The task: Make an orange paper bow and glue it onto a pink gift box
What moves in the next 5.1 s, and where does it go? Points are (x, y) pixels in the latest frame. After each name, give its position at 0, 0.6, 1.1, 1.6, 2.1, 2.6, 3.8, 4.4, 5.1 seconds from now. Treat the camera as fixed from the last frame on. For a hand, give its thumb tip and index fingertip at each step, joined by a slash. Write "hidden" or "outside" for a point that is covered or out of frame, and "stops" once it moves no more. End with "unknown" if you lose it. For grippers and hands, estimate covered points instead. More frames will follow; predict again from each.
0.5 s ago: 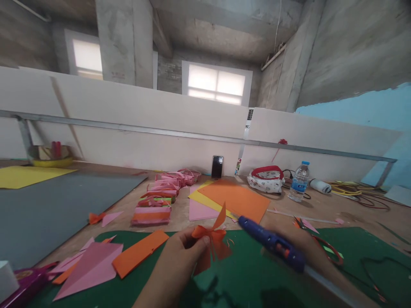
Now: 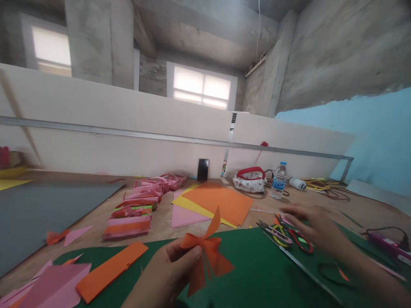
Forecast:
orange paper bow: (205, 252) (209, 279) (209, 292) (210, 293) (211, 292) (211, 292) (210, 283) (207, 278) (206, 277)
blue hot glue gun: (282, 240) (317, 237) stops
left hand: (209, 246)/(209, 244) (214, 277)/(220, 270) (215, 285)/(212, 288) (218, 286)/(213, 290) (218, 286)/(214, 287) (216, 280)/(212, 290) (213, 270)/(208, 284) (216, 261)/(210, 270) (210, 263)/(206, 264)
right hand: (289, 220)/(281, 217) (238, 258)/(222, 260) (217, 278)/(218, 273) (220, 278)/(219, 279) (218, 269)/(215, 270) (218, 269)/(216, 272) (215, 267)/(209, 252) (204, 271)/(204, 248) (211, 270)/(207, 269)

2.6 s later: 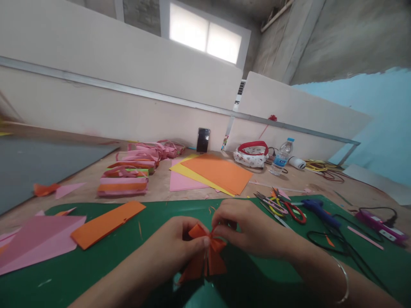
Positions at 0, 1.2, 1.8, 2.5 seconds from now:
orange paper bow: (208, 249) (207, 242) (205, 238) (204, 237)
left hand: (214, 240)/(209, 247) (211, 231)/(206, 243) (216, 225)/(208, 231) (209, 225)/(203, 225)
right hand: (216, 231)/(214, 233) (214, 228)/(208, 215) (202, 232)/(203, 212) (209, 231)/(205, 230)

